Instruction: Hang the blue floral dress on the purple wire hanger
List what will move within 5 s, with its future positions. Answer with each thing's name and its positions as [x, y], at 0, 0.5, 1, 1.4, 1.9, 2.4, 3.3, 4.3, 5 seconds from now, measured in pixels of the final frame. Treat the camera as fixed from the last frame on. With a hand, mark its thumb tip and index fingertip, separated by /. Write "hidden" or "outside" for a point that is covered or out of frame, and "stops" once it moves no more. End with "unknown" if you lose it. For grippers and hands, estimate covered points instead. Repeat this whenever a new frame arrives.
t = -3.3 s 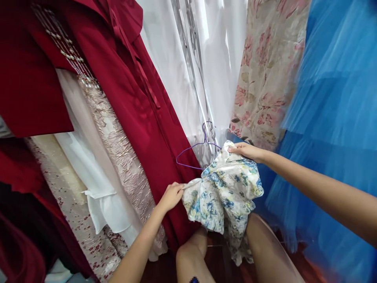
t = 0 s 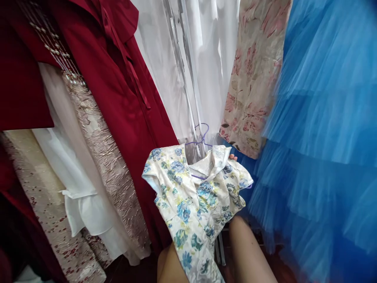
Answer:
blue floral dress: hidden hidden [209, 200] [206, 199] [208, 198] [210, 192] [207, 204] [220, 191] [227, 197]

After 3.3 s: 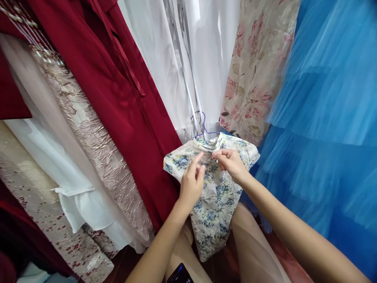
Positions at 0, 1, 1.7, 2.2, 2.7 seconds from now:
blue floral dress: [213, 193] [223, 179] [232, 185] [232, 211] [218, 219]
left hand: [206, 170]/[206, 158] [175, 167]/[174, 169] [227, 183]/[230, 185] [224, 185]/[234, 198] [185, 196]/[179, 203]
right hand: [211, 153]/[213, 160] [222, 180]/[231, 186] [223, 213]/[216, 194] [234, 224]/[220, 211] [238, 177]/[237, 175]

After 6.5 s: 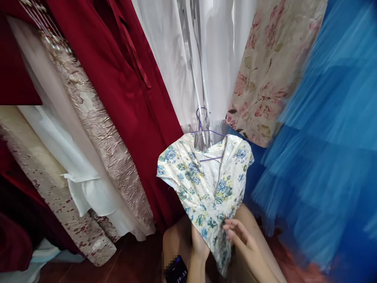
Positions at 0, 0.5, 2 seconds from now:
left hand: [195, 212]/[206, 206] [219, 230]/[212, 212] [197, 162]/[200, 148]
right hand: [231, 230]/[226, 222] [217, 204]/[221, 214] [206, 147]/[210, 154]

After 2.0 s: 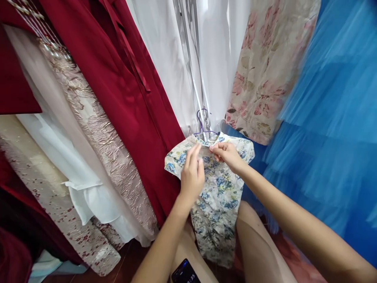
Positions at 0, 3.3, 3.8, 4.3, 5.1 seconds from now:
blue floral dress: [214, 193] hidden hidden [230, 215] [230, 192]

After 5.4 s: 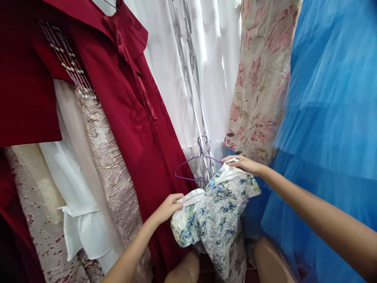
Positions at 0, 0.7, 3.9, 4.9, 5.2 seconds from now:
blue floral dress: [218, 216] [215, 208] [218, 217] [222, 214] [219, 207]
left hand: [184, 208]/[183, 207] [178, 166]/[177, 167] [207, 232]/[213, 223] [228, 251]/[231, 249] [232, 259]/[239, 261]
right hand: [227, 166]/[223, 163] [236, 159]/[234, 168] [241, 245]/[237, 238] [226, 247]/[233, 260] [226, 195]/[227, 204]

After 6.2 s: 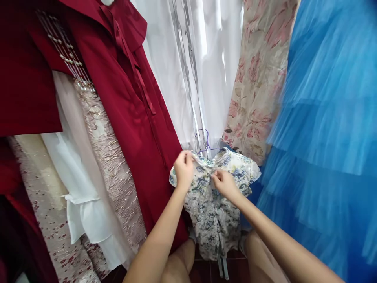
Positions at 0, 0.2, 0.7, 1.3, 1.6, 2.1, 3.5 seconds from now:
blue floral dress: [214, 200] [217, 191] [230, 207] [236, 226] [246, 230] [226, 240] [209, 210]
left hand: [190, 154]/[193, 156] [164, 161]/[167, 163] [209, 184]/[211, 186] [227, 197]/[237, 205] [232, 207]/[242, 211] [193, 220]/[192, 224] [177, 160]/[183, 156]
right hand: [212, 176]/[215, 180] [218, 186]/[221, 191] [243, 214]/[247, 219] [242, 198]/[228, 208] [247, 212]/[235, 213] [240, 191]/[245, 203] [223, 187]/[217, 182]

